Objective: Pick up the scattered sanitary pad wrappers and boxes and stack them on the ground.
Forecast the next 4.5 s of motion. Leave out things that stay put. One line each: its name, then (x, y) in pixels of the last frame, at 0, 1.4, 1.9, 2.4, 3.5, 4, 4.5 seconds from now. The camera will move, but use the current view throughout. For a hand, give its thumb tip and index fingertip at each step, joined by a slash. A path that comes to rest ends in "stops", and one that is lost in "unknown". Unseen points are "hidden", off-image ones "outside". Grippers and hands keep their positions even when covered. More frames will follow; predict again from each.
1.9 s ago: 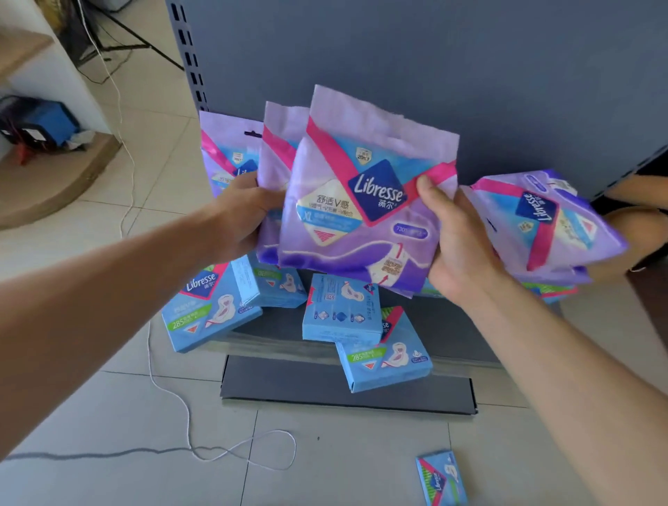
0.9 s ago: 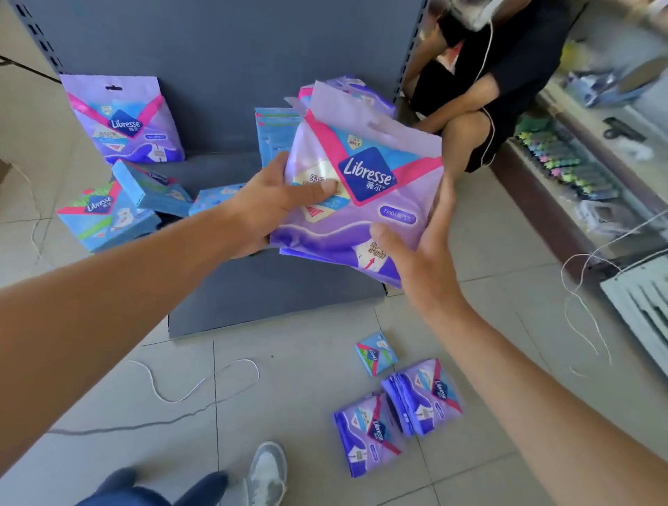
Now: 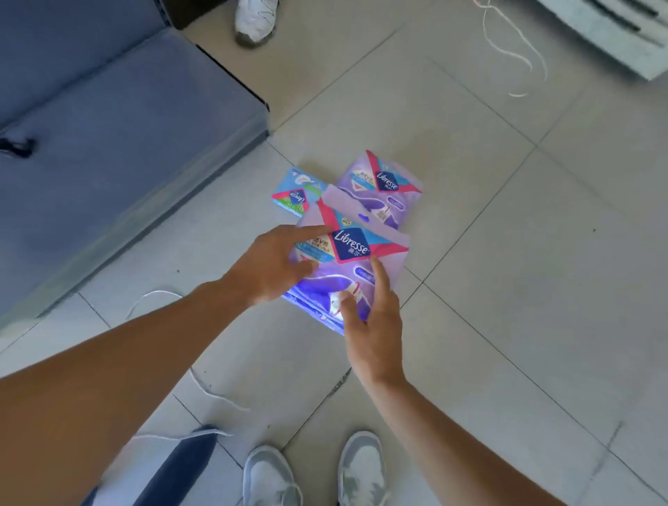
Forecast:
bunch of purple Libresse pad packs: (344, 259) (329, 266) stops

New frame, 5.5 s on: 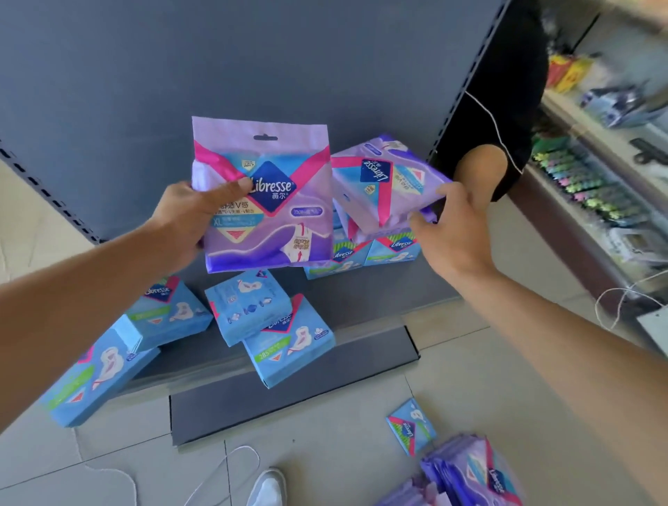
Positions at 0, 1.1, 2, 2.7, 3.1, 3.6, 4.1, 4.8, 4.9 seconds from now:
purple Libresse pad pack: (263, 195) (280, 184) (643, 370) outside outside outside outside outside outside
purple Libresse pad pack: (388, 179) (432, 171) (639, 357) outside outside outside outside outside outside
left hand: (254, 182)/(242, 189) (271, 169)/(261, 171) (595, 301)/(582, 306) outside outside outside outside outside outside
right hand: (413, 213)/(432, 194) (467, 168)/(450, 171) outside outside outside outside outside outside outside

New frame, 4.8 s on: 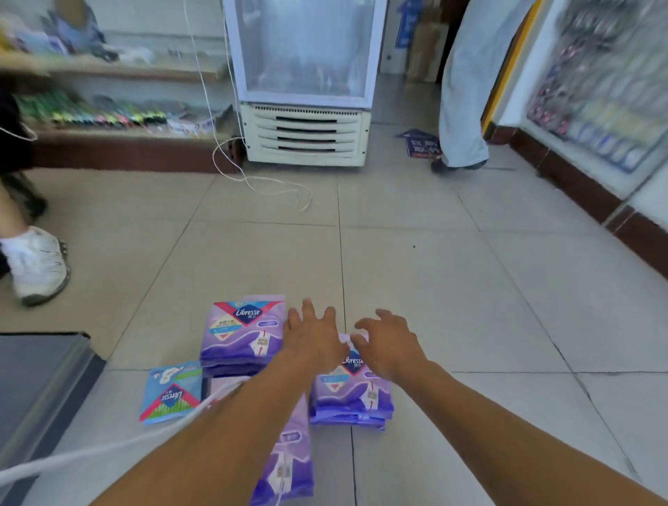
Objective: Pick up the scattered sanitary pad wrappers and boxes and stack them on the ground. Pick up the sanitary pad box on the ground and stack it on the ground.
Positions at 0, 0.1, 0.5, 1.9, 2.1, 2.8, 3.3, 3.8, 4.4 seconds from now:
left hand: (345, 342)/(329, 305) (335, 326)/(319, 291) (281, 306)/(275, 252) unknown
right hand: (354, 329)/(355, 320) (348, 309)/(352, 298) (344, 263)/(351, 233) unknown

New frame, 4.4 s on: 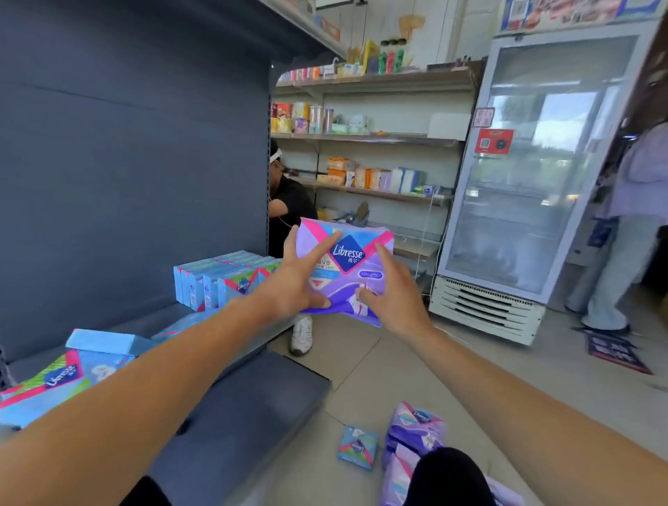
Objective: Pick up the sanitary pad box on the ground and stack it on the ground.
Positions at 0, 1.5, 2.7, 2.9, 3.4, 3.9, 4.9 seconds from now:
purple Libresse pad pack: (344, 269) (508, 456) (492, 485) (492, 490) (492, 490) (492, 490) hidden
left hand: (328, 300)/(337, 234) (494, 475)/(503, 418) (480, 469)/(484, 447) (476, 453)/(479, 437) (471, 391)/(467, 374) (417, 353)/(416, 336) (113, 352)/(107, 328)
right hand: (358, 287)/(379, 243) (518, 462)/(534, 442) (509, 480)/(513, 465) (509, 459)/(516, 444) (517, 394)/(522, 376) (462, 356)/(466, 336) (209, 332)/(210, 319)

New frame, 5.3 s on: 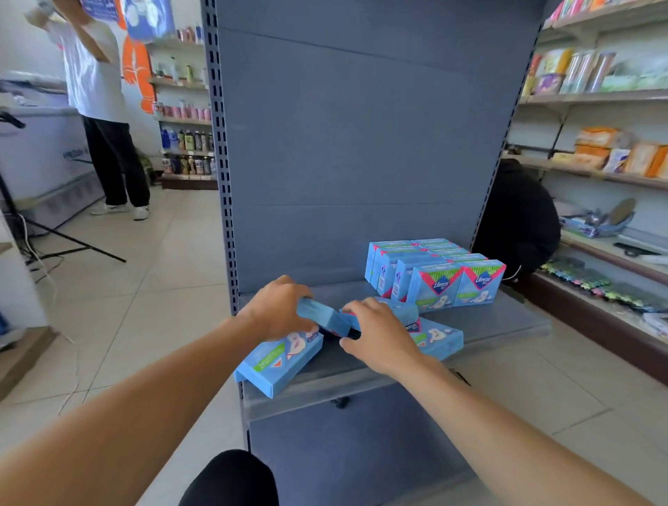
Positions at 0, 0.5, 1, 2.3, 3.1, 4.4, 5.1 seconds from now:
blue Libresse pad box: (324, 316) (345, 272) (329, 296) (314, 306) (387, 262) (639, 484) outside
blue Libresse pad box: (280, 358) (280, 358) (280, 358) (218, 261) (328, 267) (631, 489) outside
left hand: (316, 327)/(311, 299) (320, 288)/(316, 261) (319, 269)/(307, 202) (210, 256)/(193, 243) (333, 244)/(332, 232) (598, 457)/(598, 415) outside/(541, 496)
right hand: (341, 335)/(344, 307) (360, 267)/(357, 275) (333, 275)/(346, 263) (330, 311)/(334, 306) (399, 281)/(391, 271) (659, 497)/outside outside

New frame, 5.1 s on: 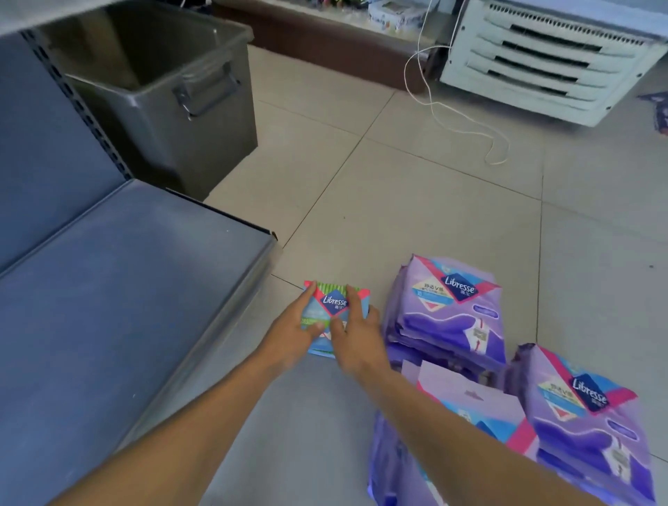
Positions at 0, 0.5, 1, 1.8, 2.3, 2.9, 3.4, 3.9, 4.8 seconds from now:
blue Libresse pad box: (336, 312) (340, 317) (326, 328) stops
blue Libresse pad box: (334, 323) (338, 329) (331, 366) stops
left hand: (320, 327)/(313, 284) (316, 319)/(317, 279) (236, 334)/(253, 242) unknown
right hand: (335, 317)/(345, 282) (341, 323)/(354, 283) (320, 338)/(330, 272) unknown

